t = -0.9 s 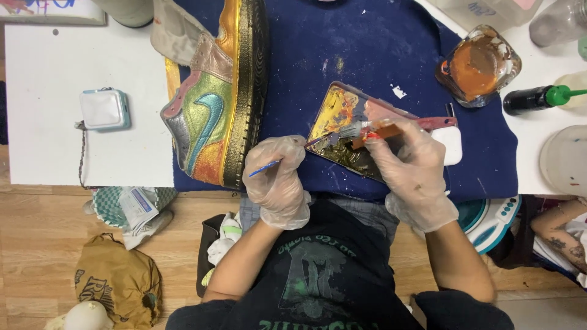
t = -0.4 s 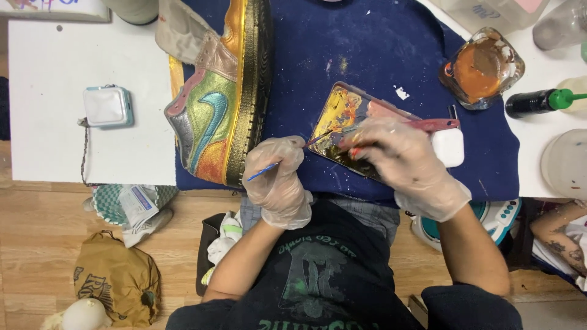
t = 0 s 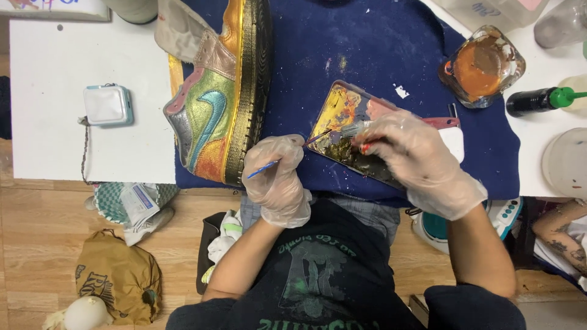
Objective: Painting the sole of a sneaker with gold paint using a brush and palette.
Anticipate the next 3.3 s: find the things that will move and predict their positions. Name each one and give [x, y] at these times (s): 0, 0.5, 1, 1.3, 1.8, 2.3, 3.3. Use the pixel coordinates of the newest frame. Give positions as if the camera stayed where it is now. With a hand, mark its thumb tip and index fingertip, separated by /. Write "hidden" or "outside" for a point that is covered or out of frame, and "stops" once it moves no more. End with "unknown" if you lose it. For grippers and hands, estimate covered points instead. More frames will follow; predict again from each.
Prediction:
flat orange mixing stick: [372, 143] [370, 140] [358, 144] [345, 149] [369, 151] [375, 155] [409, 172]
right hand: [363, 146]/[361, 140] [363, 145]/[363, 133] [347, 147]/[345, 140] [333, 153]/[333, 148] [360, 154]/[358, 148] [371, 159]/[368, 155] [404, 182]/[417, 173]

